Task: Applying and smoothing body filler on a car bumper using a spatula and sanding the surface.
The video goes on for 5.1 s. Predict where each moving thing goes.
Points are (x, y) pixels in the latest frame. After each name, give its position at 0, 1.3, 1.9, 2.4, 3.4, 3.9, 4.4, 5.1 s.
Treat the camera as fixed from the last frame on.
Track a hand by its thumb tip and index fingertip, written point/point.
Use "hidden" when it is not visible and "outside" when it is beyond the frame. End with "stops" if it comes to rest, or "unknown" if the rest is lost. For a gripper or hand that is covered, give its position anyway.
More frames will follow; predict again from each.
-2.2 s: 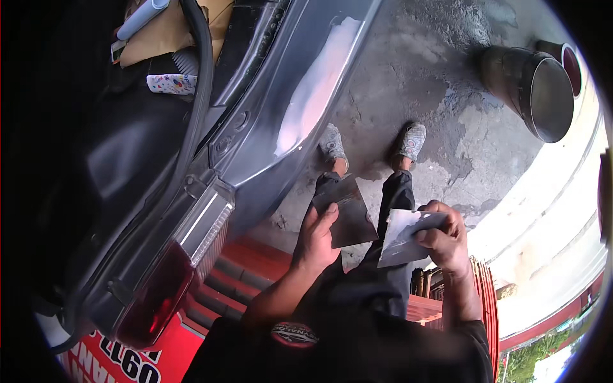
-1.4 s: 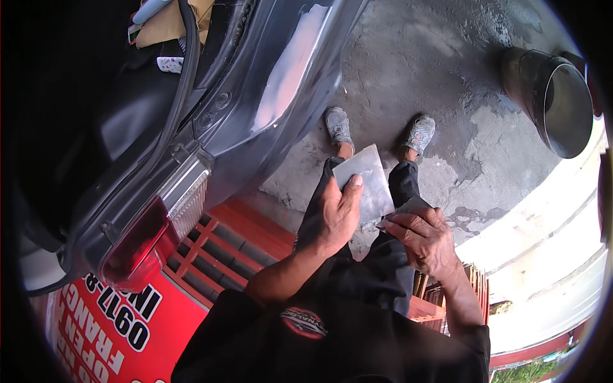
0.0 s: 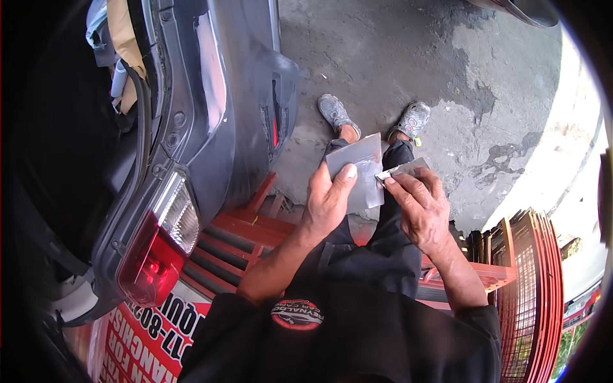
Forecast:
square metal filler spatula: (357, 173) (324, 202) (322, 200) (321, 200) (321, 199) (321, 198) (325, 204) (326, 206)
metal spatula with filler-coated corner: (405, 179) (309, 70) (293, 66) (294, 66) (304, 68) (297, 83) (300, 69) (283, 69)
left hand: (349, 168)/(354, 153) (324, 193)/(325, 194) stops
right hand: (401, 205)/(388, 180) (309, 79)/(306, 65) (290, 84)/(287, 67) (293, 80)/(289, 61) (305, 82)/(301, 64) (297, 97)/(291, 78) (304, 77)/(302, 66) (290, 81)/(286, 63)

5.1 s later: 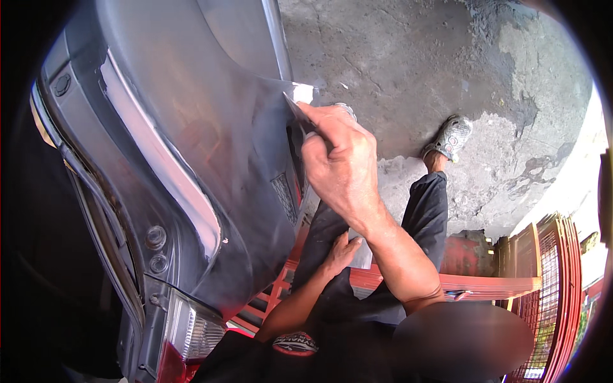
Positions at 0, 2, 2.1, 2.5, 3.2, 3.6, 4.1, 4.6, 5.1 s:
square metal filler spatula: (361, 253) (357, 249) (356, 248) (359, 248) (359, 247) (362, 246) (360, 255) (356, 218) (355, 213)
metal spatula with filler-coated corner: (303, 114) (336, 103) (336, 102) (320, 102) (319, 107) (329, 101) (317, 112) (380, 158) (404, 159)
left hand: (360, 239)/(357, 233) (358, 239)/(357, 235) (358, 239)/(358, 235) (362, 237)/(360, 233) (360, 237)/(359, 231) (362, 237)/(362, 233) (364, 239)/(364, 233) (354, 209)/(356, 197) (343, 208)/(348, 195)
right hand: (318, 136)/(307, 103) (340, 116)/(337, 95) (339, 117)/(336, 95) (324, 122)/(319, 99) (323, 129)/(316, 103) (338, 110)/(330, 94) (314, 130)/(310, 103) (379, 178)/(372, 151) (399, 170)/(390, 147)

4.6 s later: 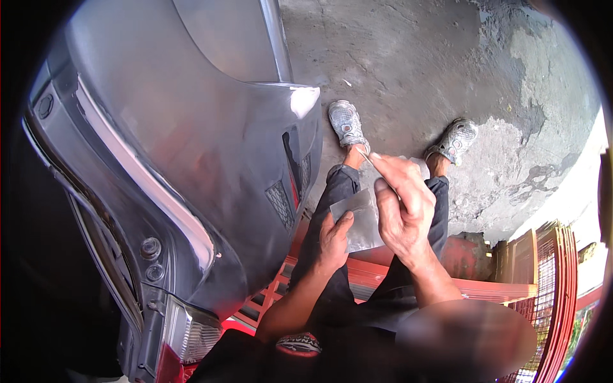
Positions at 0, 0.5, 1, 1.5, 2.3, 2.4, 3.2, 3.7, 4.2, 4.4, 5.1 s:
square metal filler spatula: (356, 222) (355, 219) (356, 248) (357, 261) (353, 256) (353, 262) (359, 248) (361, 248) (361, 228) (359, 215) (378, 224)
metal spatula with filler-coated corner: (383, 170) (409, 166) (329, 109) (309, 132) (317, 114) (310, 120) (339, 91) (334, 94) (372, 112) (410, 248) (444, 261)
left hand: (354, 213)/(357, 200) (343, 214)/(348, 200) (352, 239)/(356, 234) (354, 241)/(355, 232) (357, 238)/(358, 231) (359, 245)/(355, 232) (357, 240)/(361, 236) (360, 239)/(363, 235) (353, 222)/(358, 216) (350, 207)/(357, 197) (376, 225)/(377, 210)
right hand: (381, 191)/(374, 164) (402, 177)/(395, 152) (335, 124)/(329, 101) (316, 158)/(304, 125) (317, 138)/(315, 104) (311, 148)/(311, 107) (347, 105)/(336, 89) (343, 109)/(329, 92) (378, 141)/(364, 119) (417, 241)/(414, 237) (439, 283)/(425, 277)

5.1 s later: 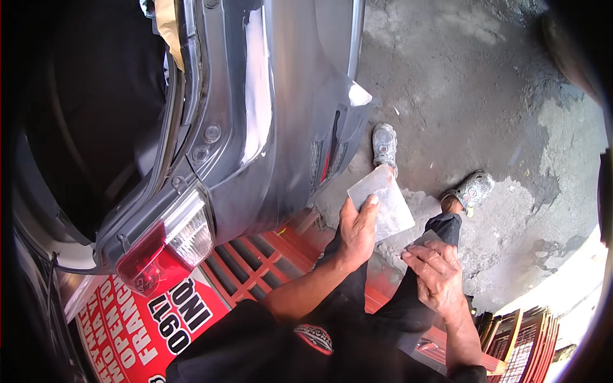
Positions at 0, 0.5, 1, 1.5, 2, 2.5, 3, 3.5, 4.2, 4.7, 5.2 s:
square metal filler spatula: (380, 204) (409, 233) (382, 260) (379, 256) stops
metal spatula with filler-coated corner: (426, 249) (450, 250) (374, 165) (318, 118) (325, 114) (319, 109) (319, 115) (312, 125) (299, 137) (310, 149) (308, 175)
left hand: (379, 203)/(383, 193) (399, 226)/(401, 214) (381, 257)/(379, 253) (379, 252)/(380, 250) stops
right hand: (417, 273)/(406, 255) (444, 265)/(430, 248) (376, 183)/(363, 165) (317, 137)/(300, 129) (325, 136)/(310, 127) (321, 137)/(302, 129) (320, 144)/(303, 133) (310, 155)/(290, 143) (298, 161)/(276, 150) (312, 174)/(288, 159) (296, 195)/(278, 191)

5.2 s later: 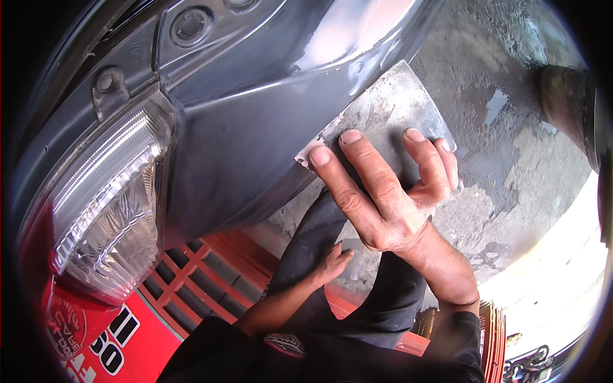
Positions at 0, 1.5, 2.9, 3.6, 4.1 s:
square metal filler spatula: (352, 257) (359, 238) (474, 194) (458, 183) (452, 175)
metal spatula with filler-coated corner: (381, 137) (391, 280) hidden hidden hidden
left hand: (353, 251)/(352, 247) (357, 239)/(369, 225) (472, 178)/(464, 170) (454, 168)/(450, 166) (452, 157)/(444, 168)
right hand: (335, 169)/(321, 155) (384, 304)/(375, 290) unknown

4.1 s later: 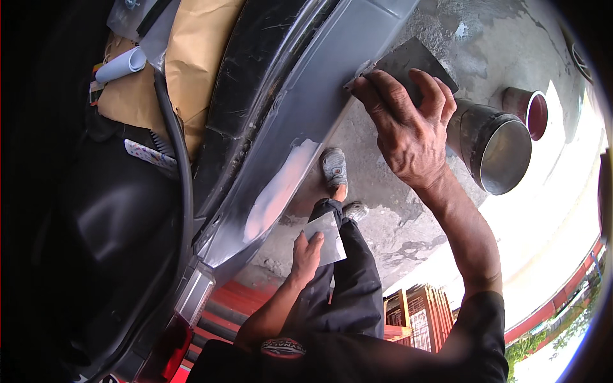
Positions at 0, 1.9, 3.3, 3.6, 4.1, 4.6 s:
square metal filler spatula: (324, 239) (362, 216) (396, 194) (393, 194) (393, 193) (388, 186)
metal spatula with filler-coated corner: (404, 81) (418, 203) outside hidden outside hidden
left hand: (321, 233)/(321, 233) (348, 214)/(351, 199) (397, 188)/(395, 189) (394, 187)/(392, 187) (394, 182)/(390, 187) (391, 179)/(386, 181)
right hand: (385, 113)/(357, 83) (407, 237)/(400, 210) unknown

